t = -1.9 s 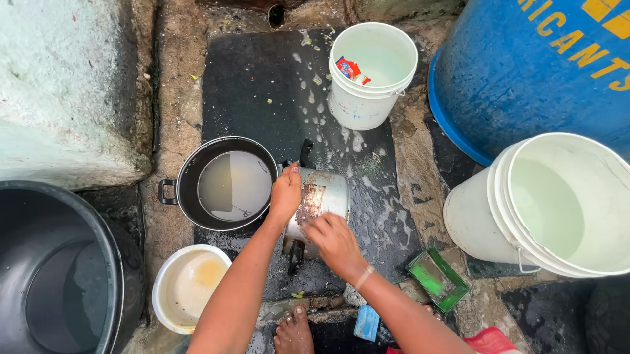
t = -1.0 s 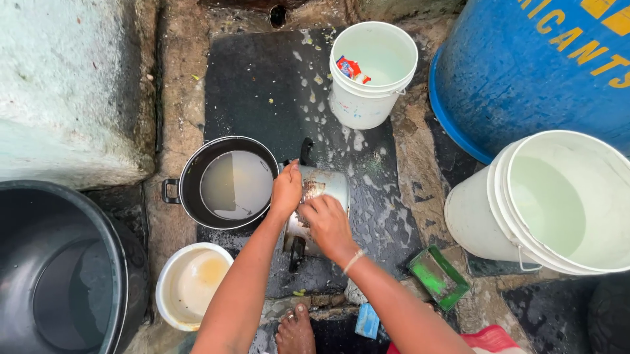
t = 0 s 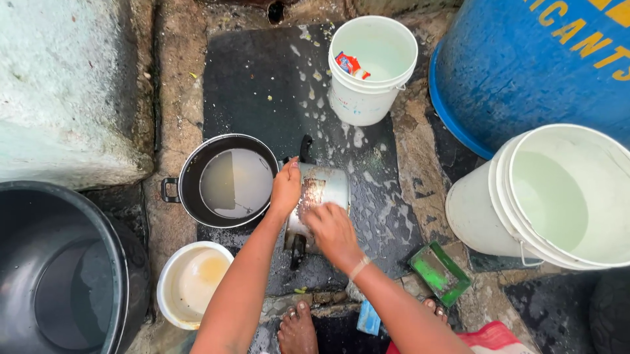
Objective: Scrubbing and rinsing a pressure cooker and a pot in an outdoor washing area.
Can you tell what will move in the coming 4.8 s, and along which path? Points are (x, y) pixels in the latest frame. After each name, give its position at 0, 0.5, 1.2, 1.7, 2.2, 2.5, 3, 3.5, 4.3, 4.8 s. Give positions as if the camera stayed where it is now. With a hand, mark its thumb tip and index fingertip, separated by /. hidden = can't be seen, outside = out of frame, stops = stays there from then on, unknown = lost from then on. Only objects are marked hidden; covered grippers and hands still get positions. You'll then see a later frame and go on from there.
right hand: (319, 225)/(308, 217) (316, 208)/(310, 204) (317, 195)/(311, 192) (319, 190)/(320, 182) (320, 177)/(327, 179) (326, 203)/(322, 200) (331, 196)/(321, 196) (331, 204)/(321, 199) (322, 205)/(311, 197) (316, 200)/(309, 196)

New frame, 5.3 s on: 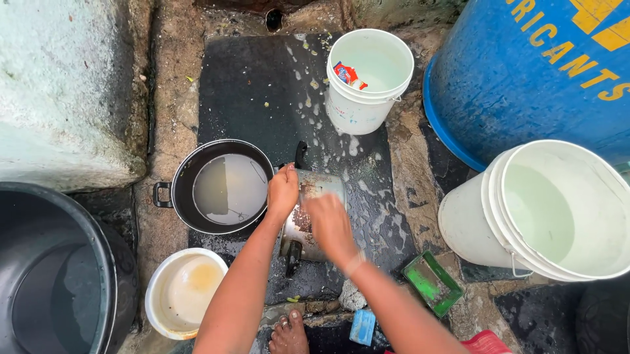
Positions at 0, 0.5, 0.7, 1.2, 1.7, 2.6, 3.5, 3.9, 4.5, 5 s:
right hand: (318, 208)/(307, 205) (315, 221)/(304, 211) (312, 190)/(305, 189) (312, 179)/(306, 180) (316, 185)/(310, 183) (327, 179)/(318, 183) (336, 190)/(320, 187) (328, 186)/(331, 178) (301, 186)/(302, 179) (322, 179)/(323, 176)

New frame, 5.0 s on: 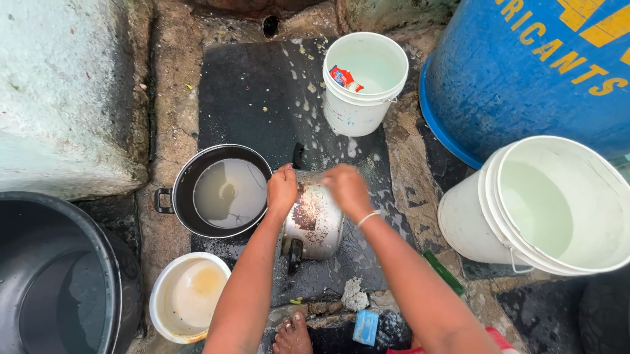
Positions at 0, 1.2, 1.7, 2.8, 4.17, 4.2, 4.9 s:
right hand: (322, 180)/(323, 177) (304, 208)/(300, 205) (303, 197)/(303, 195) (307, 210)/(304, 208) (306, 187)/(304, 186) (307, 188)/(305, 187) (307, 173)/(307, 175)

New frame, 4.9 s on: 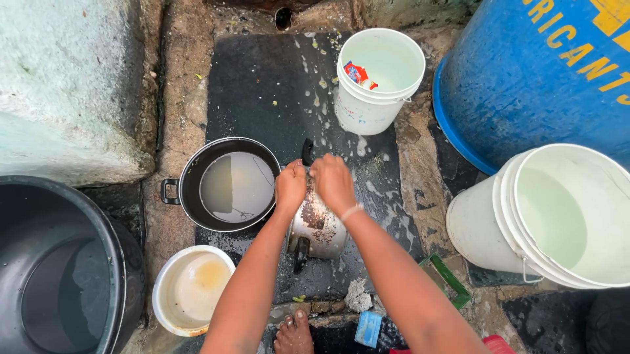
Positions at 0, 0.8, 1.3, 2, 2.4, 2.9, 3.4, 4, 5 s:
right hand: (316, 172)/(316, 174) (314, 182)/(312, 181) (313, 188)/(310, 189) (313, 190)/(309, 188) (313, 193)/(308, 191) (313, 183)/(308, 181) (313, 186)/(310, 187) (311, 221)/(305, 215) (314, 221)/(307, 214)

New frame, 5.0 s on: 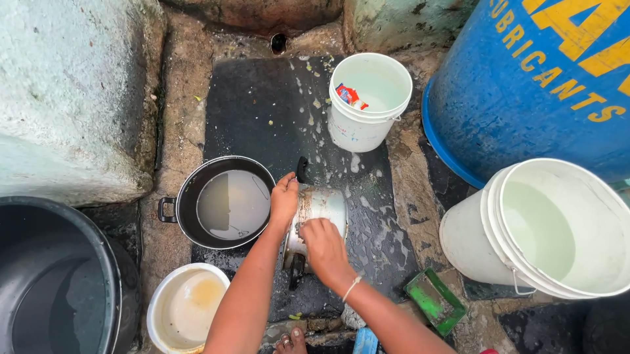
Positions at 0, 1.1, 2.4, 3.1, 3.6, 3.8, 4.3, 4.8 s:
right hand: (311, 238)/(304, 232) (308, 216)/(304, 212) (314, 238)/(305, 230) (309, 212)/(304, 209) (303, 199)/(300, 198) (314, 241)/(303, 230) (314, 228)/(304, 221) (311, 223)/(303, 219)

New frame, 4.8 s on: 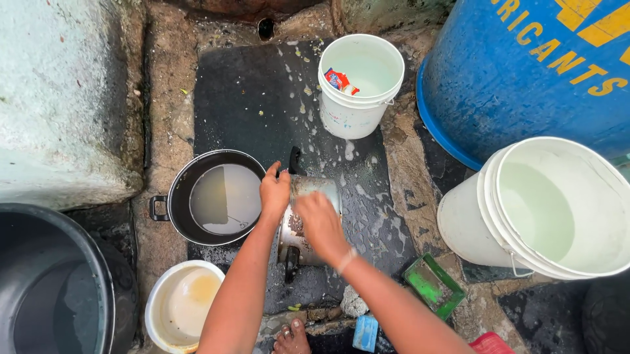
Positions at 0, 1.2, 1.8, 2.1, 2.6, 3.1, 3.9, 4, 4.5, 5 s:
left hand: (285, 173)/(277, 162) (289, 170)/(288, 175) (290, 171)/(289, 175) (288, 174)/(289, 175) (290, 186)/(283, 170) stops
right hand: (306, 213)/(298, 210) (322, 221)/(309, 214) (318, 194)/(313, 194) (329, 211)/(317, 205) (319, 205)/(317, 201) (304, 229)/(308, 224) (309, 241)/(310, 238) (312, 237)/(310, 235) (306, 233)/(306, 229) (312, 245)/(310, 237)

